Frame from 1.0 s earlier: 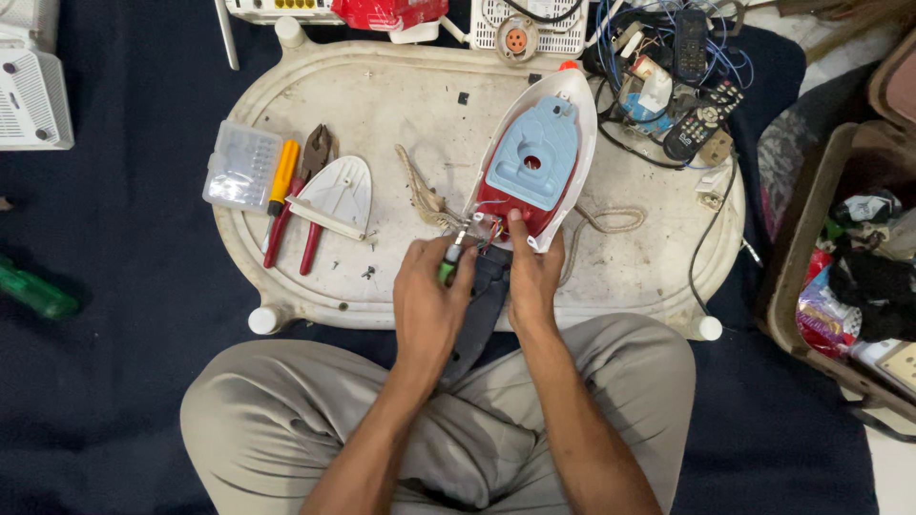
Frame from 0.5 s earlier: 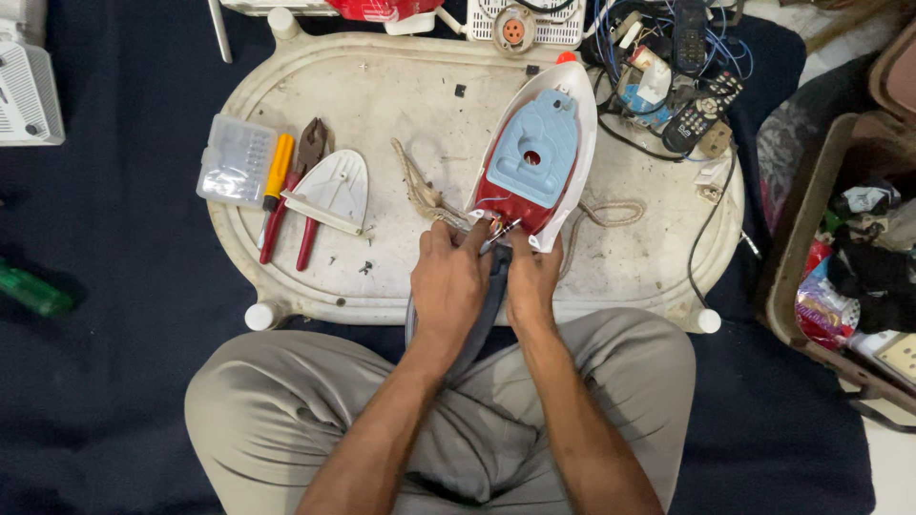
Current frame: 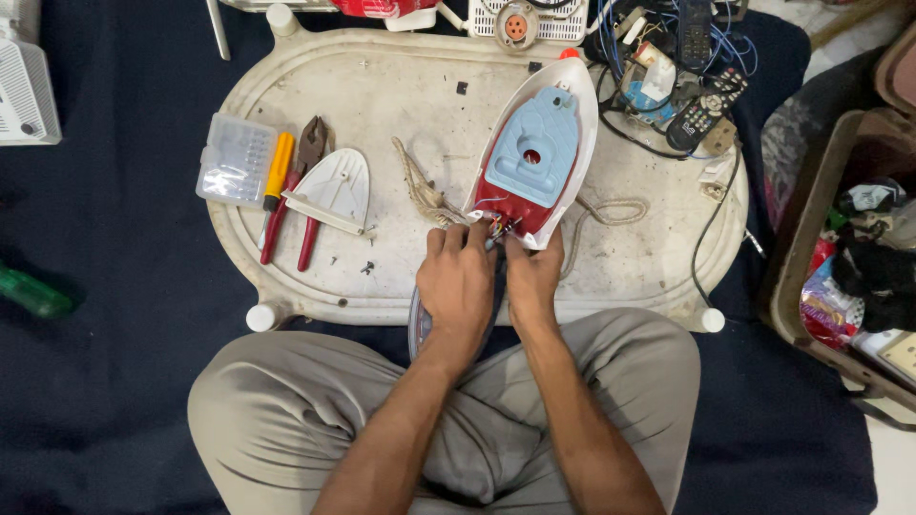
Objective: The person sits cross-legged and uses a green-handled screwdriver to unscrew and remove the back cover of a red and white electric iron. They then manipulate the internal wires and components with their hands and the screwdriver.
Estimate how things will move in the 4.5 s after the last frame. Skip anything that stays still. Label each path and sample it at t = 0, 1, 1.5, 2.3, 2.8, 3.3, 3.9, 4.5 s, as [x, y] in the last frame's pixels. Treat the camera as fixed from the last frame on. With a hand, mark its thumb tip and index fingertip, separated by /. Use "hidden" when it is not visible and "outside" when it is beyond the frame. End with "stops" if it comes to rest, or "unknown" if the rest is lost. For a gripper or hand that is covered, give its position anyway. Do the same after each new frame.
green-handled screwdriver: [492, 240] [486, 242] [464, 240] [440, 242] [395, 242] [473, 245] [465, 251] [455, 247]
red, white and blue iron body: [532, 153] [524, 151] [524, 155] [530, 154] [532, 157] [524, 156] [520, 156] [513, 154]
left hand: [492, 250]/[483, 223] [481, 262]/[466, 230] [478, 251]/[467, 235] [445, 247]/[436, 238] [410, 249]/[397, 239] [490, 252]/[471, 231] [481, 255]/[473, 241] [474, 250]/[468, 242]

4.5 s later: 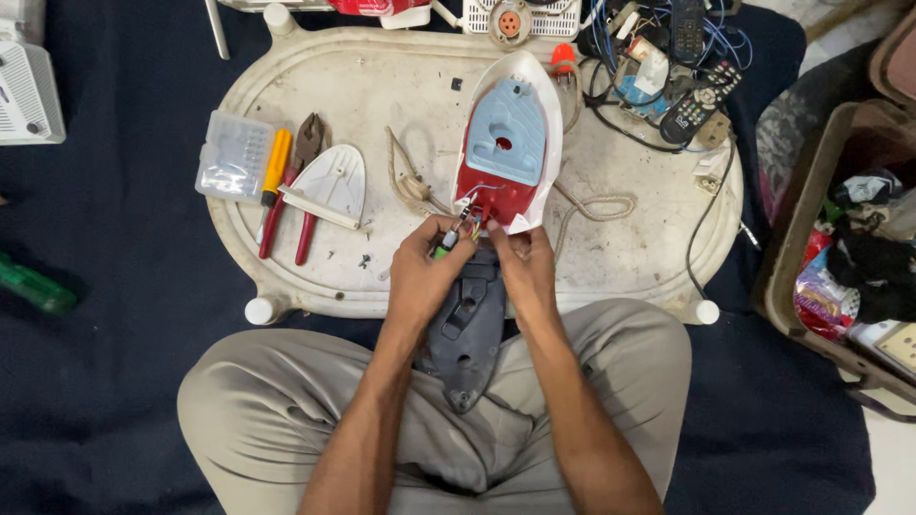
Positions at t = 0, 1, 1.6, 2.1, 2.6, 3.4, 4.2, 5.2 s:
green-handled screwdriver: [451, 237] [439, 230] [438, 245] [421, 250] [417, 243] [422, 234] [429, 230] [431, 226]
red, white and blue iron body: [508, 146] [526, 144] [516, 142] [519, 145] [522, 146] [508, 157] [518, 165] [523, 178]
dark grey iron base plate: [467, 323] [467, 323] [462, 326] [460, 323] [469, 323] [461, 327] [465, 323] [466, 302]
left hand: [470, 241]/[464, 233] [445, 239]/[452, 238] [454, 265]/[439, 244] [431, 254]/[415, 250] [438, 240]/[421, 247] [443, 229]/[434, 223] [448, 227]/[452, 227] [454, 228]/[455, 227]
right hand: [493, 227]/[500, 208] [513, 212]/[500, 201] [481, 237]/[495, 195] [486, 238]/[500, 196] [492, 231]/[490, 204] [479, 243]/[495, 204] [476, 255]/[498, 211] [472, 250]/[491, 221]

